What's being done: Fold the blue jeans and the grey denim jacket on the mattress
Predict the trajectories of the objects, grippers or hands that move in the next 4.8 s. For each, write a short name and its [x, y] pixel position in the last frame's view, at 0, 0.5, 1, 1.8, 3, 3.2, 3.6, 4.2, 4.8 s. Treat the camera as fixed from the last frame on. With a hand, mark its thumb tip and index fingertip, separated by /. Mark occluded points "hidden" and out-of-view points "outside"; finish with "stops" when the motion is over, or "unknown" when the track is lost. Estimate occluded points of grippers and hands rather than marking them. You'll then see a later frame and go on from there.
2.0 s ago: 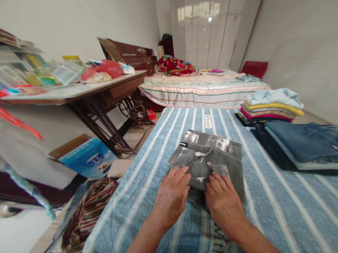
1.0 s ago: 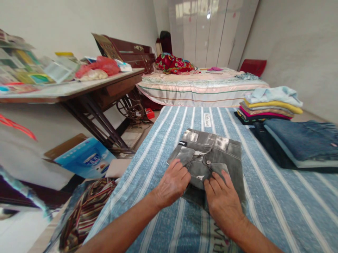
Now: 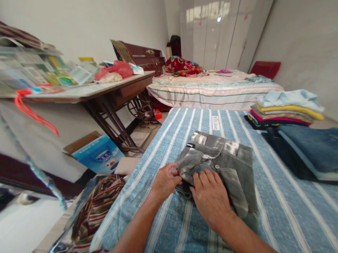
left hand: [181, 179]/[179, 166] [180, 170]/[178, 163] [182, 171]/[182, 160] [182, 169]/[182, 160] [180, 167]/[181, 162] [180, 167]/[182, 162] [182, 161]/[183, 164] [185, 170]/[184, 160] [184, 171]/[187, 162]
right hand: [194, 184]/[195, 175] [199, 180]/[195, 180] [200, 176]/[197, 176] [186, 177]/[190, 175] [184, 171]/[185, 176] [184, 173]/[185, 178] [184, 173]/[183, 174] [186, 192]/[184, 179] [237, 181]/[233, 178]

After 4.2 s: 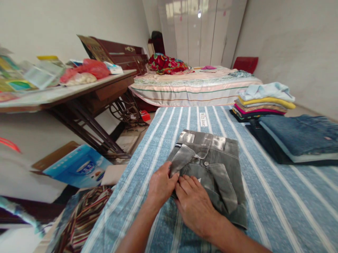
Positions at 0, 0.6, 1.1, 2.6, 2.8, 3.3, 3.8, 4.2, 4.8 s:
left hand: [175, 173]/[173, 163] [173, 175]/[176, 164] [202, 196]/[209, 186] [213, 194]/[215, 196] [213, 194]/[215, 196] [222, 200]/[221, 198] [221, 199]/[222, 202] [221, 199]/[223, 202] [228, 204]/[225, 207]
right hand: [177, 196]/[174, 183] [225, 177]/[222, 174] [232, 181]/[229, 177] [238, 203]/[237, 185] [233, 199]/[233, 185] [235, 199]/[234, 185] [241, 197]/[236, 187] [242, 195]/[239, 189] [241, 196]/[237, 190]

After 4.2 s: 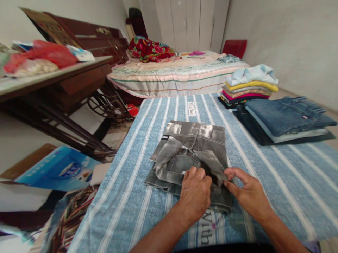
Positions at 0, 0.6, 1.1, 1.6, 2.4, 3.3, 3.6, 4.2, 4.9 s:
left hand: [207, 187]/[209, 189] [214, 191]/[211, 193] [212, 190]/[213, 197] [213, 191]/[213, 197] [214, 193]/[215, 196] [215, 195]/[216, 190] [215, 197]/[216, 192] [215, 199]/[216, 195] [215, 200]/[217, 200]
right hand: [226, 180]/[223, 175] [225, 181]/[222, 176] [226, 182]/[221, 175] [226, 179]/[218, 174] [213, 179]/[212, 173] [213, 179]/[211, 174] [212, 179]/[211, 174] [212, 179]/[210, 175] [209, 174]/[208, 168]

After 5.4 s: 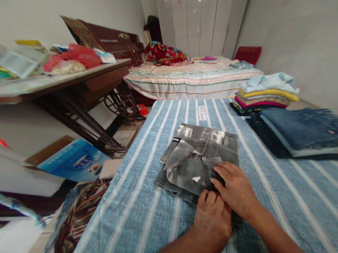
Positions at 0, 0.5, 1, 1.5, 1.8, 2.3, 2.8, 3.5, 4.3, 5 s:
left hand: [228, 209]/[230, 206] [230, 210]/[229, 208] [221, 197]/[219, 202] [200, 164]/[202, 164] [199, 165]/[201, 165] [199, 165]/[200, 164] [199, 165]/[200, 166] [199, 166]/[199, 168] [198, 169]/[200, 170] [202, 167]/[203, 158]
right hand: [215, 177]/[214, 169] [215, 177]/[213, 171] [215, 177]/[212, 172] [215, 177]/[213, 174] [214, 165]/[212, 165] [203, 153]/[201, 157] [208, 156]/[203, 160] [209, 158]/[201, 160] stops

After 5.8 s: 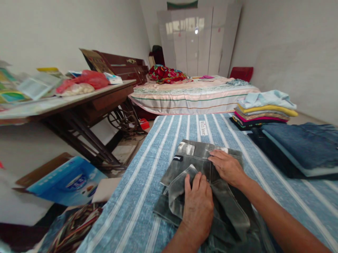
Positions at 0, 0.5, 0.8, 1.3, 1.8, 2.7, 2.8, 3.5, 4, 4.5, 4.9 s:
left hand: [208, 193]/[210, 184] [206, 191]/[209, 183] [205, 192]/[208, 181] [204, 192]/[208, 181] [206, 192]/[210, 184] [204, 189]/[203, 178] [200, 187]/[200, 177] [189, 191]/[199, 181] [194, 190]/[201, 187] [196, 194]/[205, 188] [196, 195]/[205, 187]
right hand: [216, 162]/[208, 160] [215, 160]/[207, 160] [215, 172]/[217, 174] [221, 186]/[220, 190] [216, 180]/[216, 182] [210, 183]/[213, 187] [210, 184]/[213, 188] [210, 185]/[213, 188] [210, 185]/[212, 188] [211, 185]/[207, 184] [211, 186]/[204, 184]

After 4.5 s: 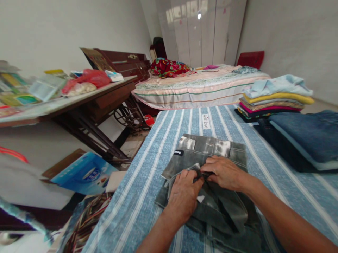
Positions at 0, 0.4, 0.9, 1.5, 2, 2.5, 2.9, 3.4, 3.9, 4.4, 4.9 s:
left hand: [194, 187]/[204, 181] [194, 188]/[204, 180] [191, 189]/[203, 177] [194, 190]/[202, 175] [194, 190]/[202, 174] [197, 190]/[202, 174] [197, 189]/[203, 174] [196, 190]/[202, 175] [195, 190]/[202, 174] [180, 177]/[185, 165] [165, 170]/[164, 172]

